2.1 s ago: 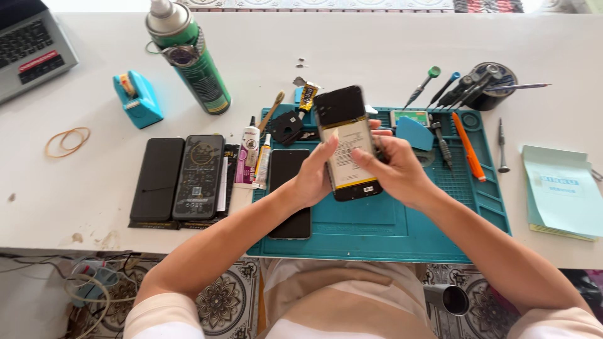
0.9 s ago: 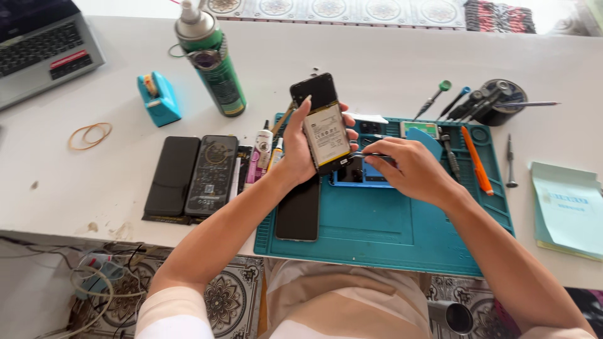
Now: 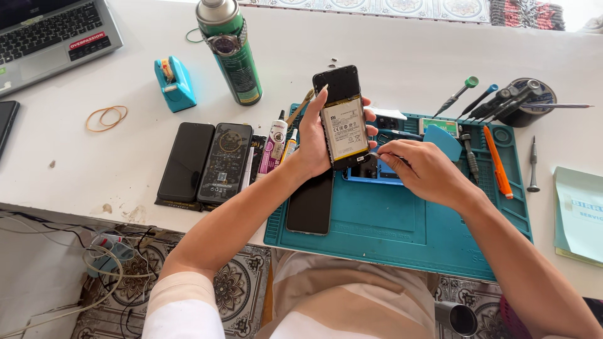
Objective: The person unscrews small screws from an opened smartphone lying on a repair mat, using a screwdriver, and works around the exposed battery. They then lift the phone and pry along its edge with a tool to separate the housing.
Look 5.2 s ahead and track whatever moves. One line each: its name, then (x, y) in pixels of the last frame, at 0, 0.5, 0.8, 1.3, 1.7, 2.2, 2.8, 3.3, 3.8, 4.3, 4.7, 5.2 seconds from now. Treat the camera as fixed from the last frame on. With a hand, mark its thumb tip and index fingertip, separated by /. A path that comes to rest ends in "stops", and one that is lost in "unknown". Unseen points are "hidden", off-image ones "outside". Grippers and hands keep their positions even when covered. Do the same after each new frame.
opened smartphone with exposed battery: (342, 118) (338, 116) (339, 116) (339, 116) (339, 116) (340, 117) (363, 146) (361, 163) (360, 159) (365, 165) stops
curved metal tweezers: (386, 156) (388, 156) (388, 156) (385, 156) (399, 160) (416, 138) (418, 135) (425, 123) (416, 129) (417, 135) (422, 139) (419, 141)
small black phone speaker cover: (351, 161) (352, 158) (352, 159) (355, 165) (377, 175) (390, 147) (400, 146) stops
left hand: (320, 89)/(365, 103) (314, 89)/(361, 99) (316, 89)/(362, 100) (316, 89)/(362, 99) (316, 90)/(363, 101) (318, 91)/(363, 102) (347, 109)/(392, 117) (351, 116)/(393, 120) (344, 114)/(398, 117) (352, 135)/(402, 122) (352, 144)/(404, 129) (355, 145)/(405, 130)
right hand: (382, 158)/(379, 153) (383, 157)/(381, 152) (382, 157)/(381, 152) (388, 158)/(384, 155) (413, 161)/(404, 158) (425, 138)/(425, 141) (431, 134)/(434, 136) (422, 124)/(421, 122) (415, 135)/(417, 129) (416, 140)/(417, 134) stops

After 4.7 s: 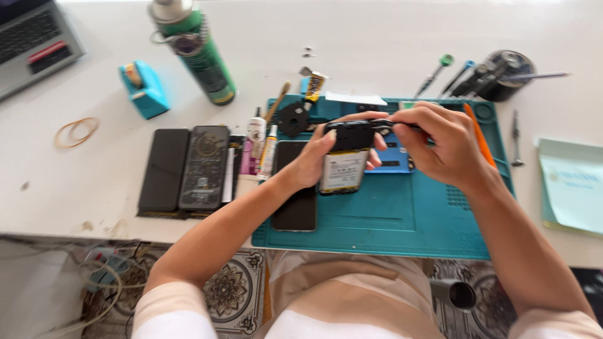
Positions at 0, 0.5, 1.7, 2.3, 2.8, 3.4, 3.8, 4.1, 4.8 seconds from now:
curved metal tweezers: (399, 123) (397, 126) (388, 133) (370, 148) (369, 148) (367, 150) (367, 150) (366, 150) (372, 147)
left hand: (327, 135)/(381, 115) (330, 136)/(382, 115) (314, 105)/(366, 108) (313, 105)/(357, 107) (323, 113)/(358, 106) (325, 114)/(359, 107) (326, 113)/(358, 107) (326, 113)/(358, 108) (322, 103)/(377, 113)
right hand: (397, 127)/(396, 121) (395, 126)/(394, 121) (381, 137)/(386, 128) (361, 155)/(365, 144) (359, 157)/(361, 144) (358, 158)/(360, 147) (359, 157)/(361, 147) (361, 154)/(362, 144) (365, 152)/(366, 142)

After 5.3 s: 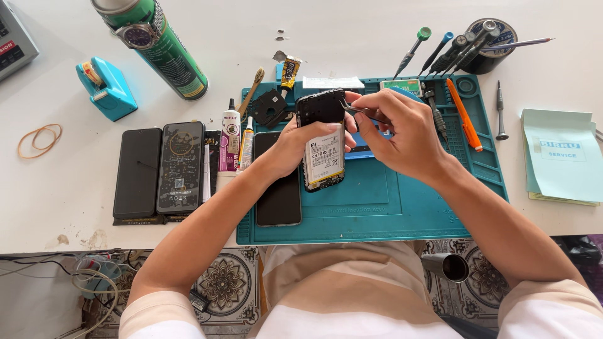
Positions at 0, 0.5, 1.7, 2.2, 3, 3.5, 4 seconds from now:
curved metal tweezers: (358, 111) (346, 128) (352, 136) (352, 143) stops
left hand: (329, 122)/(352, 106) (337, 155)/(343, 89) (351, 175)/(333, 86) (353, 178)/(322, 102) (351, 172)/(321, 100) (354, 170)/(321, 101) (352, 172)/(321, 95)
right hand: (358, 115)/(357, 106) (346, 133)/(339, 119) (349, 138)/(360, 137) (343, 146)/(356, 144) (338, 148)/(348, 153) (342, 142)/(350, 150) (339, 146)/(355, 142)

